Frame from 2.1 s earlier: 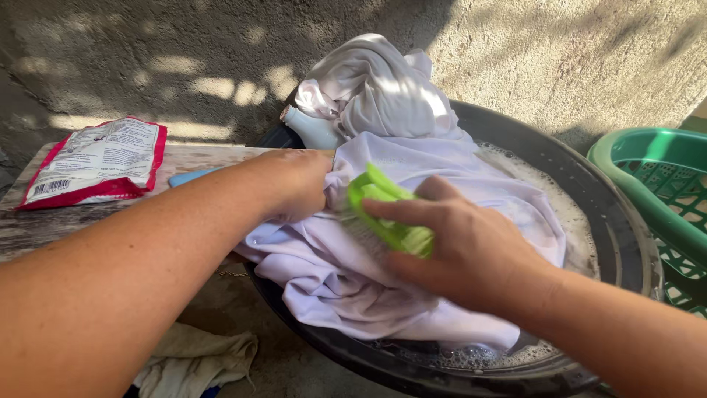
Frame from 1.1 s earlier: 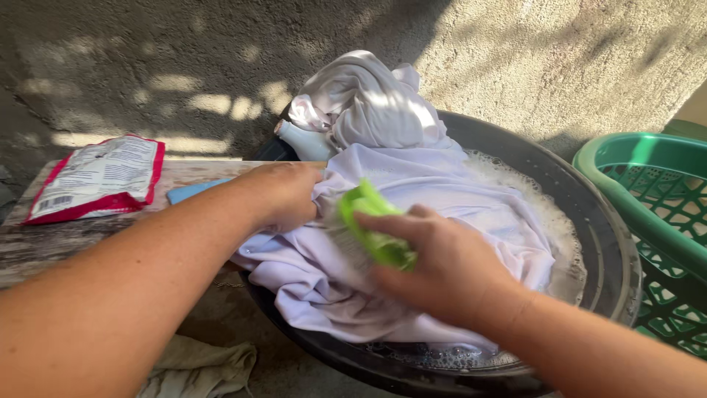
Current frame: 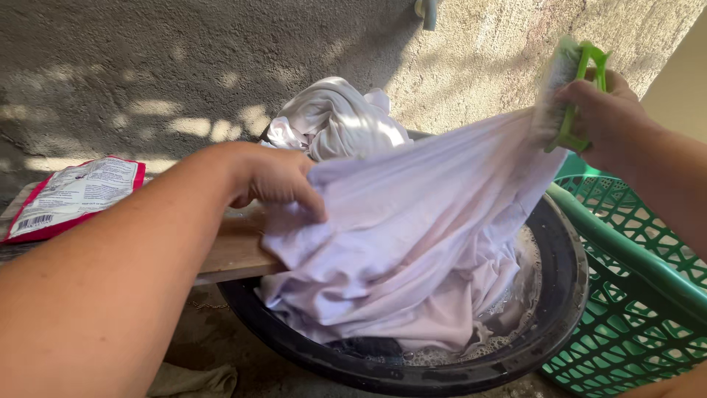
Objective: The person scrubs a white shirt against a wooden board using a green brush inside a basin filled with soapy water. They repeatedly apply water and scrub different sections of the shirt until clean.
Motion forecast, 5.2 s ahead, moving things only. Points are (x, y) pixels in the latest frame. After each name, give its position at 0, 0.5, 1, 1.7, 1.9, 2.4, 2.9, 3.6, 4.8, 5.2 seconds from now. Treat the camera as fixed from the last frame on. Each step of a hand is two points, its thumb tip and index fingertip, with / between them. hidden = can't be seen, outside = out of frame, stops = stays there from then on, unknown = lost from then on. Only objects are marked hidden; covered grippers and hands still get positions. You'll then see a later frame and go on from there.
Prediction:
green scrub brush: (568, 97) (459, 281) (447, 300) (454, 312) (454, 312) (454, 312) (444, 299) (309, 220) (436, 216) (482, 145)
white shirt with green logo: (409, 232) (376, 228) (381, 221) (381, 221) (381, 221) (381, 221) (383, 229) (396, 242) (365, 250) (383, 230)
left hand: (323, 220)/(322, 202) (305, 197)/(289, 190) (345, 193)/(333, 172) (491, 312)/(453, 284) (506, 308)/(471, 266) (499, 315)/(466, 272) (310, 204)/(270, 174) (273, 186)/(271, 170) (276, 205)/(266, 189) (290, 167)/(285, 141)
right hand: (557, 96)/(568, 67) (485, 305)/(415, 267) (438, 298)/(416, 277) (487, 215)/(462, 207) (484, 216)/(459, 206) (477, 217)/(460, 206) (443, 321)/(424, 275) (334, 251)/(317, 187) (431, 227)/(444, 173) (484, 160)/(503, 122)

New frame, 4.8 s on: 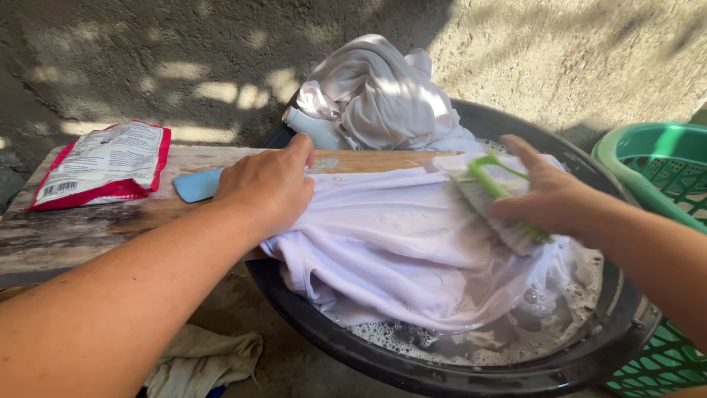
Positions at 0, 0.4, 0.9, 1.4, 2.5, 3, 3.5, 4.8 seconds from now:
green scrub brush: (499, 203) (562, 118) (395, 199) (371, 205) (529, 323) (529, 323) (518, 351) (461, 160)
white shirt with green logo: (409, 238) (431, 217) (433, 238) (448, 240) (450, 189) (422, 232) (423, 235) (434, 251)
left hand: (311, 183)/(300, 166) (327, 141)/(322, 111) (346, 189)/(321, 151) (343, 189)/(313, 169) (389, 41)/(405, 50) (350, 175)/(320, 122) (335, 192)/(296, 136) (252, 211)/(252, 180)
right hand: (486, 214)/(504, 151) (556, 136)/(583, 89) (413, 222)/(395, 179) (399, 236)/(380, 188) (477, 107)/(496, 81) (537, 297)/(511, 260) (526, 342)/(503, 287) (449, 119)/(448, 133)

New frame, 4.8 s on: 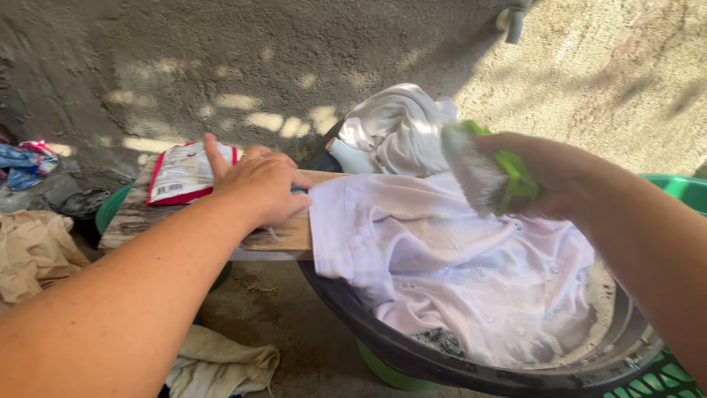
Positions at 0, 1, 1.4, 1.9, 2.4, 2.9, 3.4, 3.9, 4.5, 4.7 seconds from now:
green scrub brush: (489, 169) (427, 206) (459, 202) (467, 197) (548, 223) (518, 167) (480, 189) (475, 190) (524, 193) (425, 190)
white shirt with green logo: (453, 254) (477, 234) (458, 248) (460, 245) (436, 246) (456, 223) (452, 225) (450, 231) (451, 231) (467, 221)
left hand: (311, 207)/(309, 184) (360, 194)/(350, 181) (348, 185)/(348, 181) (350, 185)/(348, 181) (362, 160)/(356, 148) (383, 158)/(351, 135) (368, 193)/(350, 168) (364, 190)/(351, 175) stops
right hand: (473, 148)/(468, 161) (418, 253)/(409, 217) (449, 249)/(441, 220) (453, 242)/(447, 212) (533, 225)/(562, 198) (518, 184)/(530, 140) (474, 227)/(469, 201) (471, 231)/(464, 203) (495, 208)/(496, 185) (432, 244)/(420, 209)

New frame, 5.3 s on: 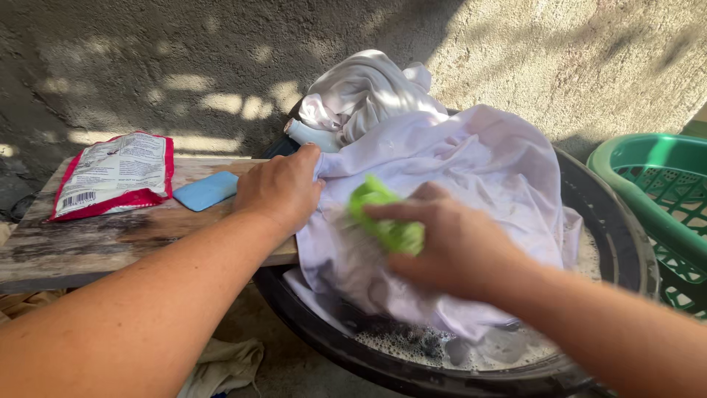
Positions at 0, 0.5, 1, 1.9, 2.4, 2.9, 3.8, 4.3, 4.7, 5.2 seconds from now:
green scrub brush: (383, 219) (386, 217) (387, 231) (488, 167) (463, 168) (442, 204) (475, 204) (524, 217) (630, 116) (539, 224)
white shirt with green logo: (442, 216) (441, 217) (441, 220) (413, 208) (413, 216) (405, 217) (397, 222) (414, 220) (435, 221) (426, 212)
left hand: (321, 185)/(307, 170) (320, 190)/(308, 177) (320, 190)/(307, 176) (294, 149)/(288, 115) (338, 239)/(344, 231) (332, 235)/(342, 233) (318, 231)/(336, 237) (352, 235)/(349, 211) (342, 250)/(345, 231) (335, 237)/(363, 226)
right hand: (412, 255)/(393, 212) (403, 251)/(390, 207) (411, 264)/(396, 216) (482, 180)/(492, 137) (453, 194)/(464, 130) (439, 228)/(433, 195) (458, 228)/(456, 195) (510, 208)/(542, 187) (630, 107)/(629, 124) (534, 212)/(539, 206)

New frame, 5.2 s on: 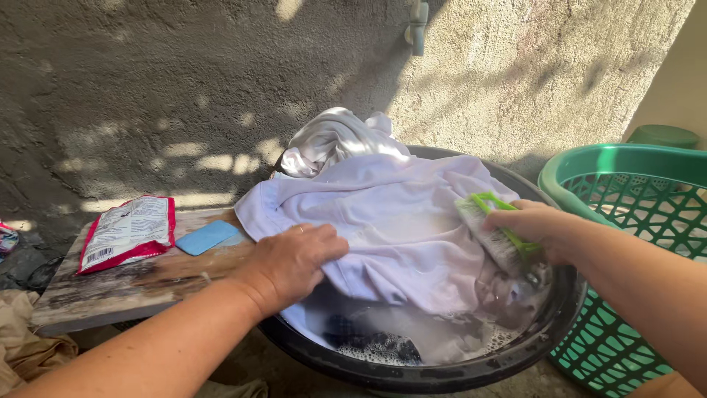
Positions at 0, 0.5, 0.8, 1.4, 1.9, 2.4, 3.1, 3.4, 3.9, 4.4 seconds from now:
green scrub brush: (499, 230) (560, 99) (472, 253) (454, 308) (454, 308) (454, 308) (454, 308) (454, 308) (442, 307) (457, 323)
white shirt with green logo: (387, 230) (388, 195) (377, 202) (378, 220) (383, 218) (394, 218) (405, 230) (397, 228) (404, 214) (398, 230)
left hand: (315, 259)/(337, 248) (209, 126)/(204, 122) (223, 168)/(237, 178) (225, 164)/(293, 164) (257, 157)/(313, 178) (361, 203)/(346, 197) (316, 196)/(312, 184) (325, 208)/(316, 196) (331, 205)/(301, 185) (325, 205)/(305, 215)
right hand: (488, 220)/(496, 214) (558, 115)/(568, 90) (491, 273)/(453, 243) (394, 219)/(393, 213) (456, 159)/(458, 148) (425, 242)/(428, 232) (392, 173)/(396, 172) (376, 191)/(386, 169) (453, 339)/(445, 297) (409, 219)/(427, 209)

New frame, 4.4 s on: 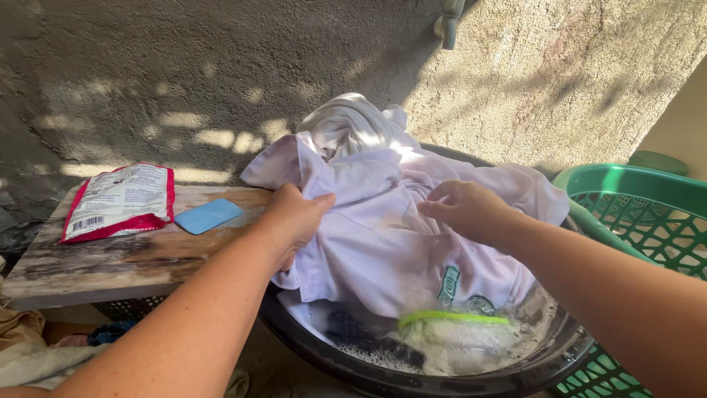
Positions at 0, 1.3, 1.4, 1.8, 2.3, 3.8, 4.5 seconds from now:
green scrub brush: (455, 329) (472, 288) (462, 245) (398, 170) (233, 179) (458, 221) (343, 217)
white shirt with green logo: (403, 230) (383, 219) (375, 220) (389, 251) (387, 263) (395, 245) (405, 238)
left hand: (331, 196)/(307, 205) (294, 186)/(288, 190) (294, 187)/(283, 187) (308, 212)/(289, 194) (303, 233)/(280, 226) (258, 237)/(273, 232) (262, 243)/(277, 241)
right hand: (416, 219)/(432, 212) (488, 289)/(473, 281) (491, 247)/(477, 240) (410, 138)/(379, 159) (221, 206)/(205, 168) (429, 222)/(429, 201) (354, 247)/(346, 216)

